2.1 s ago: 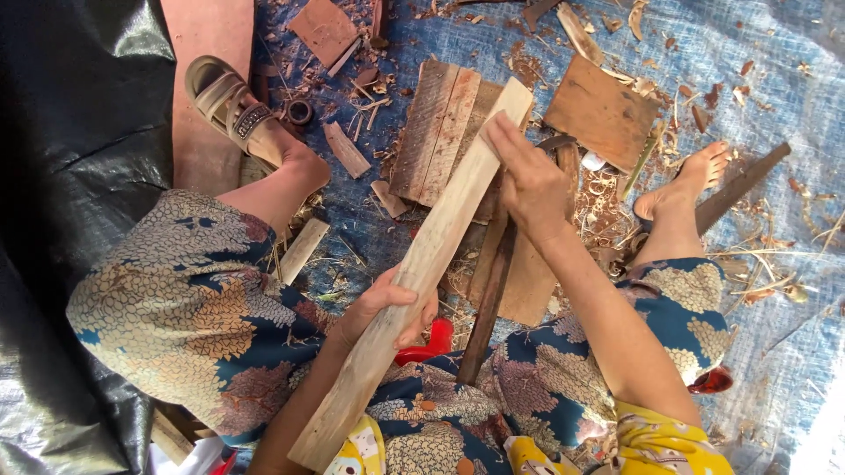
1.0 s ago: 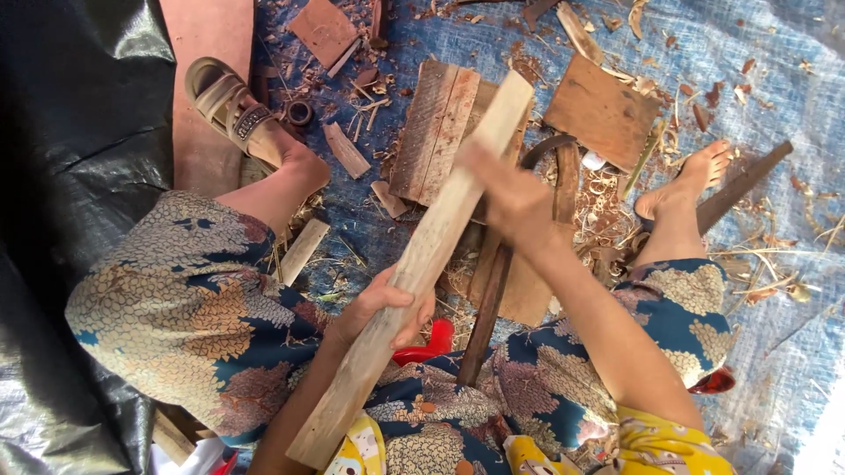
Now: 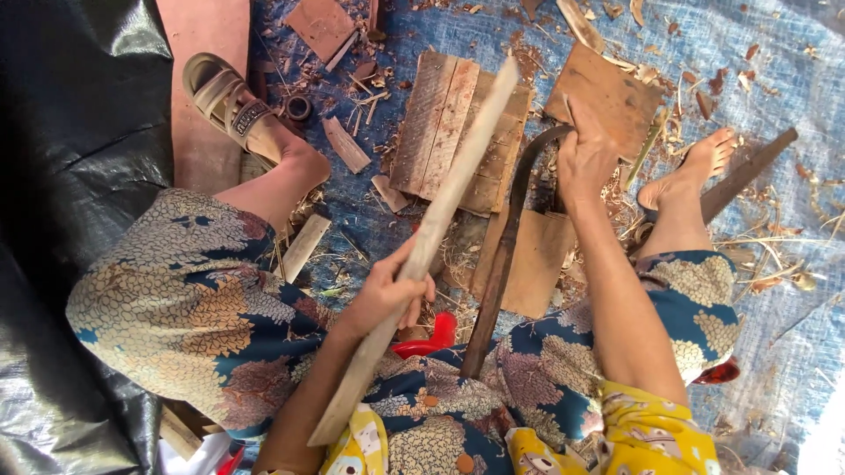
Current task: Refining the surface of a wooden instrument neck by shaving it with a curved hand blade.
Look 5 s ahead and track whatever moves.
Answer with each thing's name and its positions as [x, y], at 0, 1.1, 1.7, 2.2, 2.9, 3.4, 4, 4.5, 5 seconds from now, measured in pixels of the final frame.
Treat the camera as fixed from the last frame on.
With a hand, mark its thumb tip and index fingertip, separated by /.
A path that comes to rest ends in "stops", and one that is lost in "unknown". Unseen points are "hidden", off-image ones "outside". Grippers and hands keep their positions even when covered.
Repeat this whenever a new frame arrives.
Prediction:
long pale wooden instrument neck: [422, 253] [407, 276] [402, 269] [373, 255] [343, 238] [355, 232] [363, 235] [360, 245] [368, 247]
curved hooked blade with long handle: [507, 243] [507, 243] [509, 248] [564, 254] [555, 208] [510, 228] [502, 212] [519, 208] [525, 202]
small reddish-brown sandpaper piece: [569, 111] [532, 250] [526, 250] stops
left hand: [422, 286]/[427, 228] [414, 247]/[439, 254] [405, 231]/[438, 235] [365, 258]/[398, 219] [322, 261]/[373, 207] [345, 253]/[391, 207] [352, 265]/[389, 207] [351, 272]/[384, 209] [355, 275]/[390, 213]
right hand: [567, 127]/[562, 121] [534, 262]/[538, 254] [487, 235]/[506, 227] [573, 203]/[549, 219] [561, 206]/[550, 197] [510, 214]/[499, 232] [508, 215]/[490, 230] [524, 205]/[505, 218] [531, 208]/[515, 226]

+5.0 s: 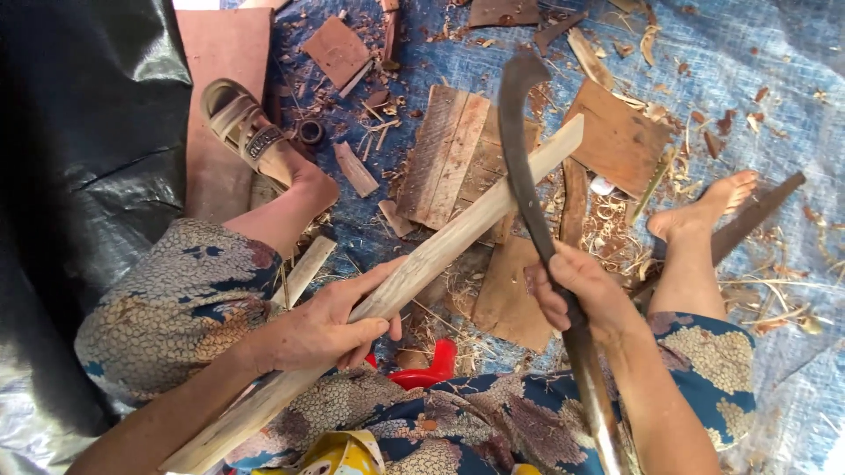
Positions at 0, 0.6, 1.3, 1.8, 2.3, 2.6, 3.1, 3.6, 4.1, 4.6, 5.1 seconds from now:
curved hooked blade with long handle: [552, 264] [571, 264] [570, 274] [568, 278] [534, 289] [504, 309] [529, 291] [515, 301] [583, 267] [564, 274] [518, 299]
left hand: [376, 325]/[412, 260] [375, 332]/[411, 267] [372, 333]/[414, 255] [375, 327]/[415, 254] [375, 325]/[413, 254] [373, 325]/[413, 249] [370, 334]/[411, 255] [377, 334]/[418, 260] [369, 291]/[420, 264] [358, 295]/[406, 276] [374, 307]/[410, 247]
right hand: [554, 256]/[536, 272] [570, 239]/[561, 280] [568, 250]/[551, 271] [564, 236]/[541, 248] [528, 264]/[510, 283] [504, 304]/[483, 316] [520, 266]/[501, 287] [513, 299]/[507, 317] [581, 229]/[541, 217] [568, 249]/[549, 262] [517, 287]/[490, 287]

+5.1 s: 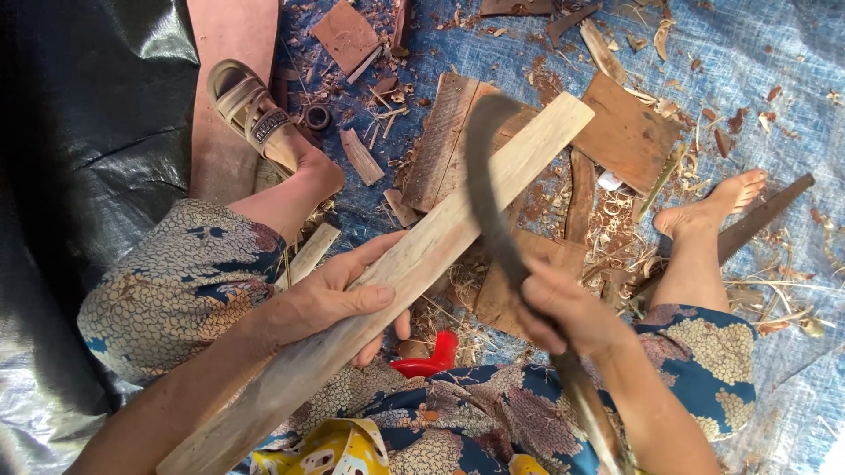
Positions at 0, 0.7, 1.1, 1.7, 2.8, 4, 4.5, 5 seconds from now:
long pale wooden instrument neck: [392, 284] [395, 278] [395, 284] [400, 290] [400, 283] [402, 286] [415, 281] [420, 289]
curved hooked blade with long handle: [528, 290] [510, 312] [532, 287] [548, 285] [536, 285] [642, 241] [580, 277] [528, 295]
left hand: [385, 293]/[422, 233] [385, 301]/[416, 235] [383, 308]/[416, 240] [388, 313]/[423, 247] [385, 309]/[420, 240] [387, 326]/[409, 250] [404, 322]/[429, 242] [414, 324]/[441, 244]
right hand: [528, 279]/[500, 277] [516, 312]/[484, 304] [538, 287]/[508, 283] [557, 280]/[534, 272] [534, 275]/[512, 289] [639, 202]/[632, 209] [581, 270]/[551, 267] [523, 298]/[509, 299]

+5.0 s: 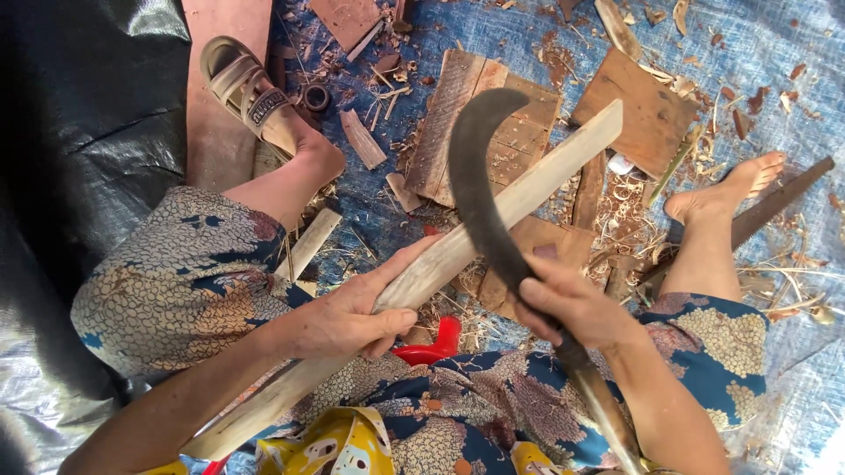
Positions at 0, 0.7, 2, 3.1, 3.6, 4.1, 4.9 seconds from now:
long pale wooden instrument neck: [415, 281] [413, 285] [410, 291] [403, 282] [414, 288] [516, 216] [495, 201]
curved hooked blade with long handle: [526, 285] [554, 267] [579, 264] [597, 253] [541, 272] [619, 237] [509, 297]
left hand: [408, 317]/[436, 234] [400, 327]/[435, 240] [395, 332]/[430, 250] [390, 327]/[417, 239] [412, 316]/[450, 246] [402, 326]/[446, 284] [408, 322]/[446, 269]
right hand: [521, 289]/[506, 289] [557, 263]/[522, 249] [573, 256]/[540, 239] [596, 230]/[582, 242] [535, 256]/[507, 236] [622, 205]/[601, 174] [506, 296]/[488, 307]

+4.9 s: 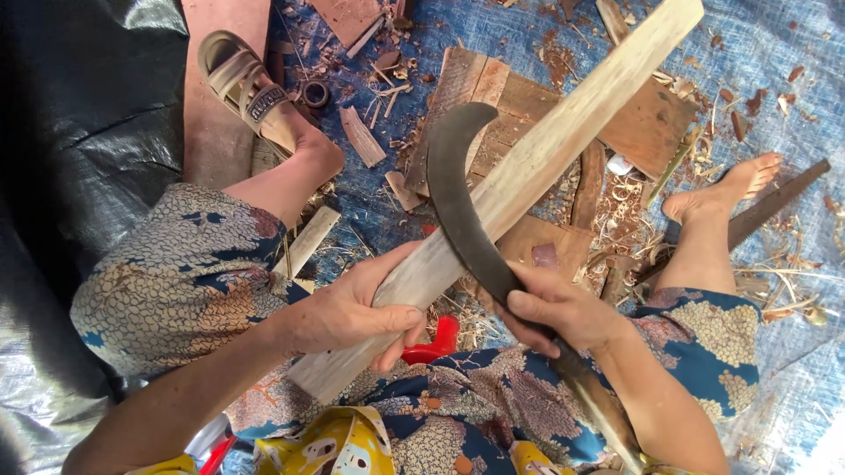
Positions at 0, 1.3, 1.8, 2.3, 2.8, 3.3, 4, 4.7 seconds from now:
long pale wooden instrument neck: [502, 199] [502, 189] [524, 192] [529, 219] [448, 277] [412, 277] [405, 277] [405, 276]
curved hooked blade with long handle: [512, 296] [539, 280] [642, 259] [677, 247] [616, 257] [550, 277] [539, 283] [560, 277]
left hand: [412, 318]/[451, 266] [416, 307]/[439, 230] [400, 304]/[441, 244] [389, 334]/[434, 264] [410, 336]/[452, 299] [410, 297]/[448, 231] [398, 304]/[439, 242] [391, 309]/[428, 248]
right hand: [510, 294]/[491, 306] [542, 277]/[527, 291] [664, 236]/[639, 248] [705, 208]/[658, 172] [614, 234]/[594, 160] [538, 263]/[517, 252] [524, 283]/[527, 290] [557, 274]/[547, 279]

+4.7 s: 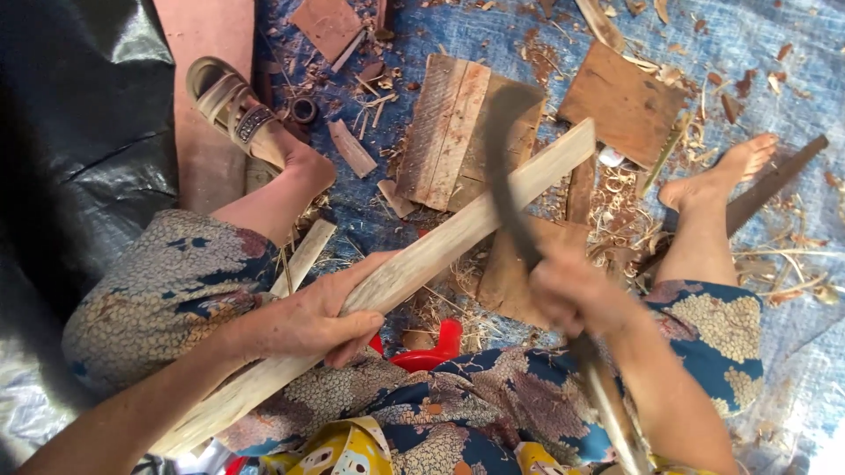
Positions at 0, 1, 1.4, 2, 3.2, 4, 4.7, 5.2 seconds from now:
curved hooked blade with long handle: [544, 277] [532, 286] [591, 250] [567, 267] [523, 282] [522, 283] [560, 270] [583, 253]
right hand: [540, 274]/[532, 280] [525, 279]/[517, 289] [584, 219]/[571, 232] [556, 243]/[548, 258] [517, 280]/[514, 295] [514, 286]/[516, 297] [552, 261]/[545, 263] [578, 236]/[568, 244]

